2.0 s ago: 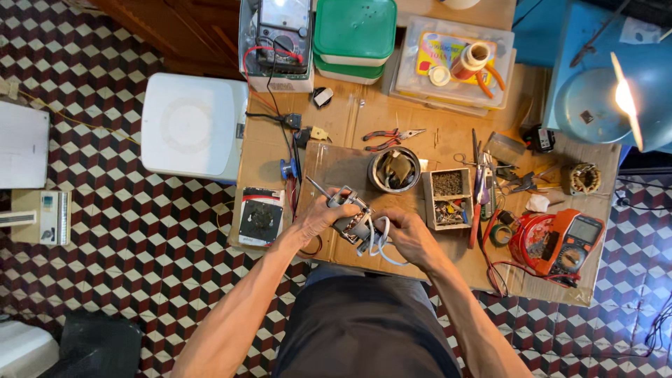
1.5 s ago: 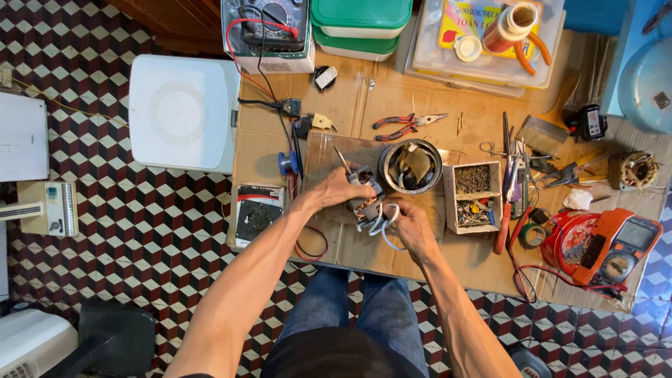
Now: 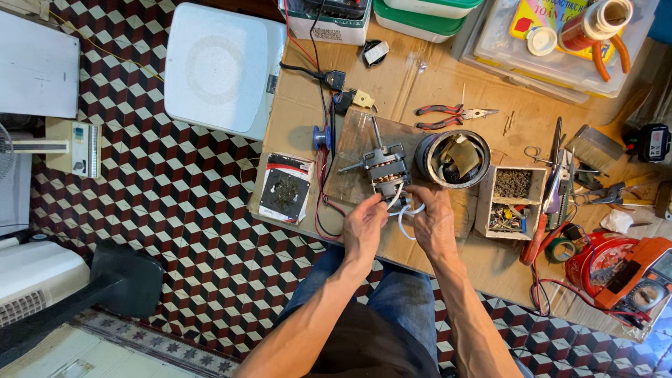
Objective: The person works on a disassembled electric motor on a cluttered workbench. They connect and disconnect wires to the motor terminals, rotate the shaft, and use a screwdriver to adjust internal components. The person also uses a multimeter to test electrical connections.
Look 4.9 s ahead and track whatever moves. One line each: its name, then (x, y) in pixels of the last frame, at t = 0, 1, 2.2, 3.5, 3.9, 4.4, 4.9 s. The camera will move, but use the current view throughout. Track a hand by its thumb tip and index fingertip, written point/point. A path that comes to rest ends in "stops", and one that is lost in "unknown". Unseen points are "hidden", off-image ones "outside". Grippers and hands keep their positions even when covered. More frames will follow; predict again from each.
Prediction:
grey electric fan motor with white cable: (386, 173) (383, 178) (377, 183) (378, 180) (379, 179) (379, 181) (377, 184)
left hand: (382, 206)/(379, 197) (379, 196)/(381, 203) (370, 202)/(378, 203) (340, 196)/(345, 193) (340, 189)/(346, 189) (327, 189)/(335, 192) (354, 196)/(351, 194)
right hand: (420, 207)/(409, 188) (406, 210)/(398, 193) (397, 206)/(400, 198) (398, 197)/(398, 197) (392, 235)/(390, 227) (433, 205)/(425, 208) (420, 211)/(414, 204)

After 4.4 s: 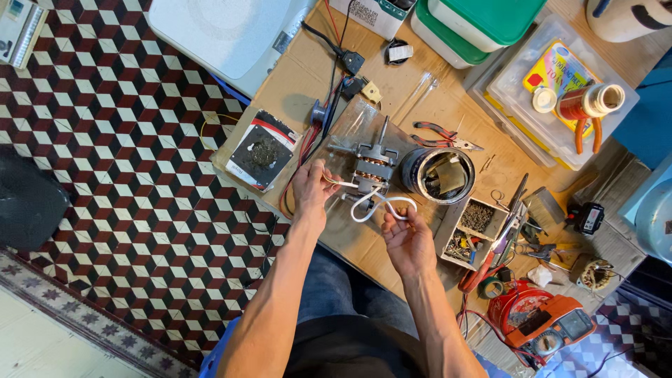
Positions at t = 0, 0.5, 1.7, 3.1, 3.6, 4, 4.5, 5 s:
grey electric fan motor with white cable: (373, 170) (369, 173) (378, 157) (381, 156) (382, 156) (377, 156) stops
left hand: (321, 161)/(327, 167) (343, 177)/(339, 175) (339, 174)/(347, 167) (343, 172)/(345, 165) (349, 172)/(342, 164) (337, 165)/(348, 158) (331, 184)/(342, 174) (347, 201)/(351, 183)
right hand: (413, 208)/(405, 209) (403, 209)/(398, 201) (404, 188)/(411, 186) (385, 191)/(393, 180) (389, 196)/(392, 201) (401, 203)/(393, 200) (401, 195)/(395, 189) (418, 192)/(403, 182)

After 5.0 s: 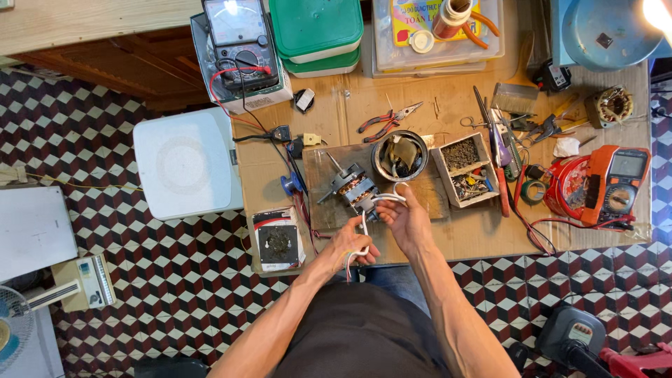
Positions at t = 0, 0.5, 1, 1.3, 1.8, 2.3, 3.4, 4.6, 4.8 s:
grey electric fan motor with white cable: (355, 189) (358, 190) (359, 192) (355, 197) (355, 202) (364, 205) (379, 214) (388, 208) (391, 208)
left hand: (366, 241)/(361, 222) (359, 233)/(352, 227) (372, 209)/(345, 170) (368, 200)/(328, 182) (368, 204)/(325, 189) (376, 214)/(332, 177) (385, 192)/(383, 186) (392, 220)/(404, 191) (394, 222)/(404, 190)
right hand: (409, 190)/(394, 190) (360, 219)/(356, 222) (365, 230)/(364, 226) (377, 225)/(377, 224) (383, 248)/(384, 253) (396, 243)/(392, 237) (404, 249)/(401, 246) (403, 244)/(398, 239) (411, 255)/(405, 248)

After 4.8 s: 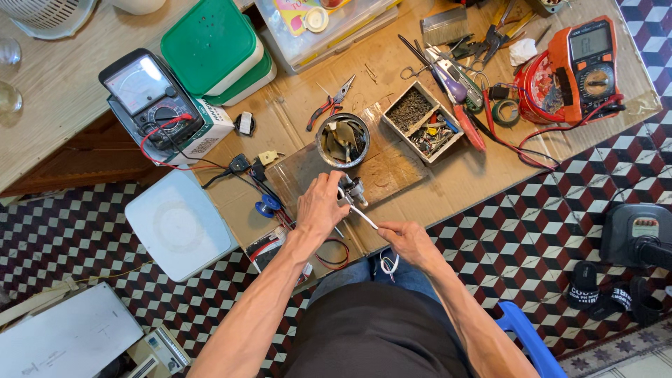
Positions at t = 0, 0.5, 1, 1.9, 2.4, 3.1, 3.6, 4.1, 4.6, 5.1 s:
left hand: (348, 210)/(342, 176) (346, 208)/(340, 173) (347, 211)/(335, 170) (343, 183)/(331, 188) (337, 183)/(335, 189) (344, 175)/(333, 184) (334, 177)/(334, 186) (339, 177)/(333, 192) (349, 201)/(334, 183) (347, 204)/(346, 171)
right hand: (382, 231)/(379, 225) (397, 245)/(392, 240) (356, 214)/(368, 200) (362, 209)/(358, 204) (359, 204)/(361, 205) (369, 204)/(369, 207) (371, 208)/(369, 204) (363, 205)/(362, 206) (359, 204)/(359, 206) (371, 223)/(375, 225)

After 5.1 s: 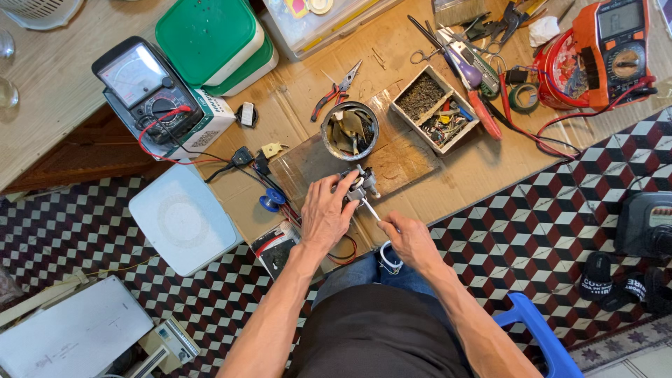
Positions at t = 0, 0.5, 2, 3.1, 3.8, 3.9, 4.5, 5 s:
grey electric fan motor with white cable: (345, 191) (346, 192) (349, 201) (345, 198) (339, 201) (339, 201) (337, 219) (355, 219)
left hand: (356, 204)/(354, 171) (355, 210)/(356, 179) (363, 190)/(358, 179) (359, 205)/(348, 189) (323, 249)/(320, 244) (316, 246)/(330, 243) (304, 233)/(324, 224) (306, 241)/(331, 214)
right hand: (381, 223)/(385, 225) (383, 218)/(387, 219) (376, 205)/(372, 212) (388, 221)/(388, 230) (416, 196)/(419, 182) (376, 182)/(379, 174) (343, 211)/(350, 204) (381, 211)/(367, 192)

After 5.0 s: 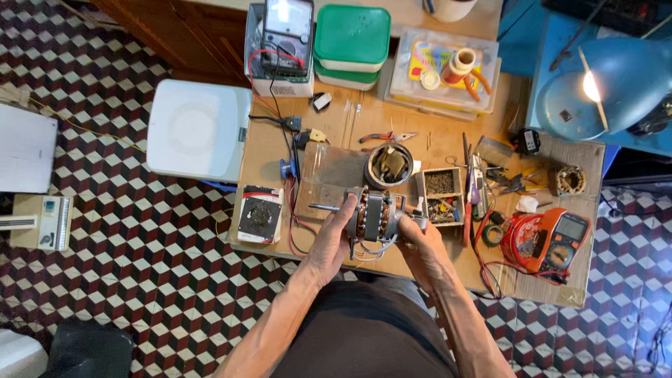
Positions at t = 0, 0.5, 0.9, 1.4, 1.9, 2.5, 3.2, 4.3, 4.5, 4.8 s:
grey electric fan motor with white cable: (376, 216) (421, 224) (443, 218) (440, 219) (421, 214) (411, 220) (420, 213) (432, 209) stops
left hand: (349, 200)/(369, 199) (397, 207)/(405, 190) (425, 208)/(422, 177) (429, 216)/(420, 173) (419, 213)/(406, 172) (412, 232)/(396, 178) (429, 237)/(402, 174) (410, 193)/(415, 169) (415, 191)/(418, 170) (418, 187)/(418, 168)
right hand: (407, 221)/(394, 207) (439, 250)/(448, 204) (462, 258)/(475, 199) (454, 268)/(463, 194) (434, 255)/(445, 190) (425, 267)/(431, 198) (450, 251)/(439, 194) (451, 239)/(463, 178) stops

